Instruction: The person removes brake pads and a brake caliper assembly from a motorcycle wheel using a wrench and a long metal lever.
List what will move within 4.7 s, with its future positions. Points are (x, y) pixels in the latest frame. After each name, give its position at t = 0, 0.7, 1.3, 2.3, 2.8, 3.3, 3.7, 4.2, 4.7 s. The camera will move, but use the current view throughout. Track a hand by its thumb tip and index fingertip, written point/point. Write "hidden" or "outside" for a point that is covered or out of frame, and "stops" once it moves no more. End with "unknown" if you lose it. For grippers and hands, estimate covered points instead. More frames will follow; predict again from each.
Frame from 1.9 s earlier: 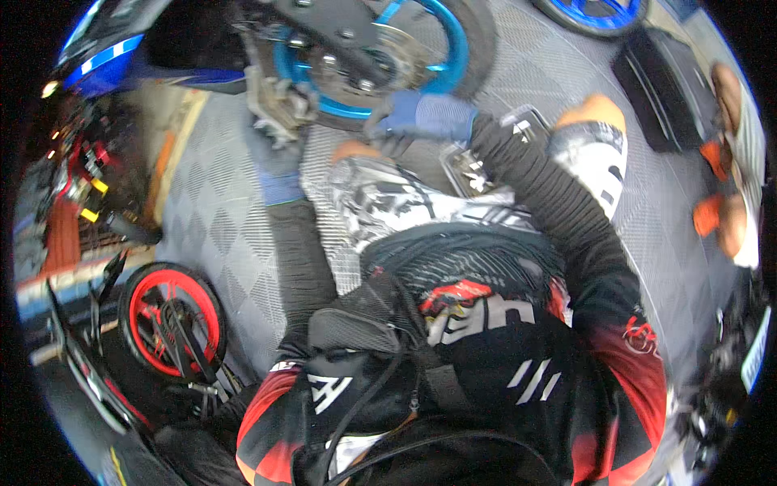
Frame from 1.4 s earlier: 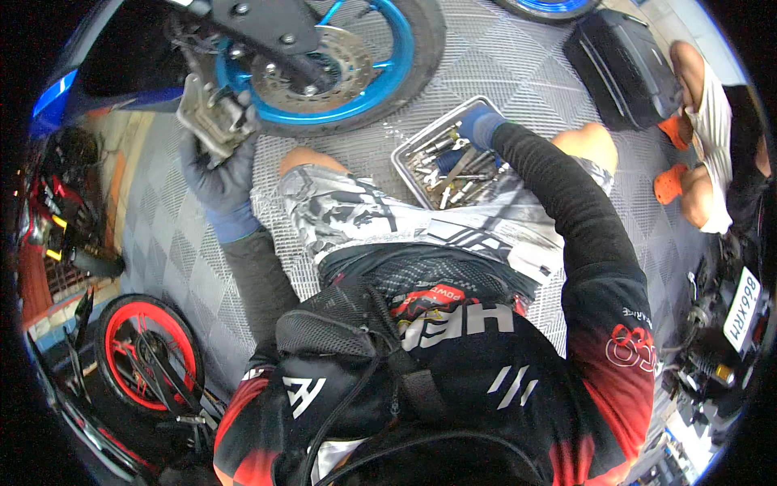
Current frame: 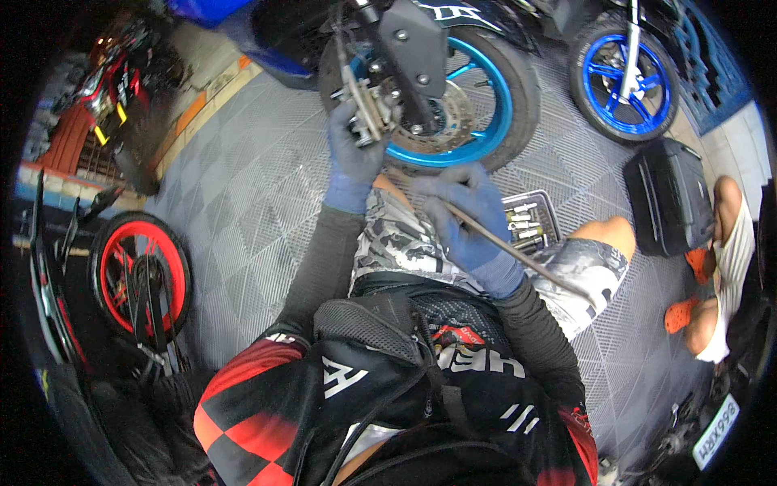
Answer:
metal brake caliper with pads: (368, 107) (363, 112) (366, 110) (365, 103) (355, 114) (351, 112) (350, 113) (342, 111) (346, 96)
long flat metal lever: (498, 243) (442, 218) (411, 223) (420, 209) (451, 235) (488, 87) (483, 132) (473, 193) (482, 151)
left hand: (346, 102)/(367, 88) (345, 105)/(369, 91) (352, 107)/(370, 94) (339, 96)/(362, 75) (336, 109)/(351, 91) (336, 112)/(354, 91) (332, 111)/(348, 96) (312, 106)/(342, 85) (316, 87)/(351, 66)
right hand: (429, 207)/(428, 193) (403, 170)/(404, 142) (388, 173)/(389, 147) (392, 178)/(386, 156) (396, 205)/(392, 179) (375, 81)/(370, 86) (367, 87)/(372, 73) (406, 152)/(402, 133) (411, 104)/(398, 104)

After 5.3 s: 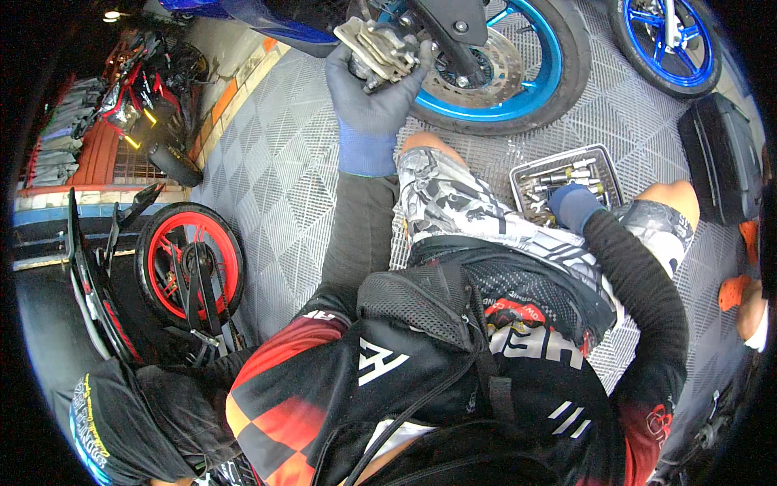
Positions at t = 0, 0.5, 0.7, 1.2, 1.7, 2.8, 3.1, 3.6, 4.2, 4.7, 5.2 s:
metal brake caliper with pads: (379, 51) (379, 49) (385, 48) (386, 69) (374, 73) (359, 80) (358, 74) (371, 83) (365, 88) (361, 82) (408, 56)
long flat metal lever: hidden hidden hidden (560, 201) (486, 219) (469, 17) (509, 67) (545, 126) (567, 172) hidden hidden
left hand: (350, 42)/(377, 26) (345, 40)/(371, 20) (356, 40)/(382, 21) (354, 80)/(380, 57) (364, 89)/(367, 79) (375, 77)/(373, 60) (363, 85)/(363, 72) (333, 97)/(362, 65) (327, 91)/(354, 74) (316, 76)/(360, 54) (378, 48)/(407, 33)
right hand: (557, 210)/(558, 209) (542, 195)/(543, 192) (545, 203)/(545, 200) (555, 188)/(518, 204) (521, 215)/(465, 203) (413, 52)/(425, 51) (413, 40)/(412, 34) (400, 30)/(412, 23) (565, 175)/(558, 170) (564, 184)/(561, 183) (597, 211)/(598, 207)

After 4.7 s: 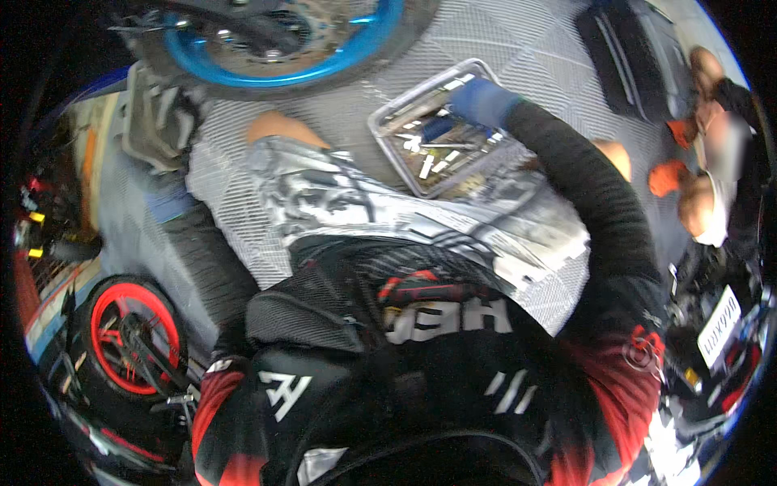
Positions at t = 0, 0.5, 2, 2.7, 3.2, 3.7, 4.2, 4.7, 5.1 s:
metal brake caliper with pads: (160, 119) (171, 90) (165, 69) (170, 68) (175, 65) (165, 72) (156, 72) (156, 87) (144, 115)
thin metal wrench: hidden hidden hidden (189, 84) (199, 99) (203, 93) (199, 96) (230, 150) (185, 111)
left hand: (113, 148)/(146, 89) (136, 103)/(160, 58) (207, 74)/(164, 60) (201, 78)/(175, 70) (181, 78)/(162, 54) (185, 83)/(166, 68) (198, 84)/(185, 79) (200, 96)/(156, 66) (176, 109)/(148, 81)
right hand: (458, 114)/(455, 112) (505, 135)/(506, 129) (251, 106)/(239, 66) (256, 125)/(255, 107) (263, 134)/(249, 101) (244, 131)/(227, 98) (238, 137)/(219, 94) (279, 182)/(236, 144) (236, 155)/(224, 118)

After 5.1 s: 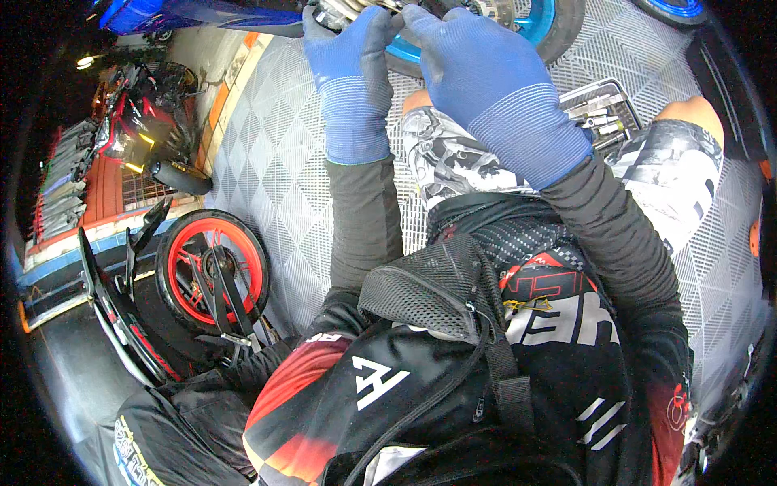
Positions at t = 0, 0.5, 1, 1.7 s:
left hand: (383, 7)/outside (398, 13)/outside (384, 24)/(364, 8) (386, 25)/outside
right hand: (425, 50)/(420, 25) (431, 56)/(420, 20) (417, 70)/(421, 61) (419, 64)/(421, 42)

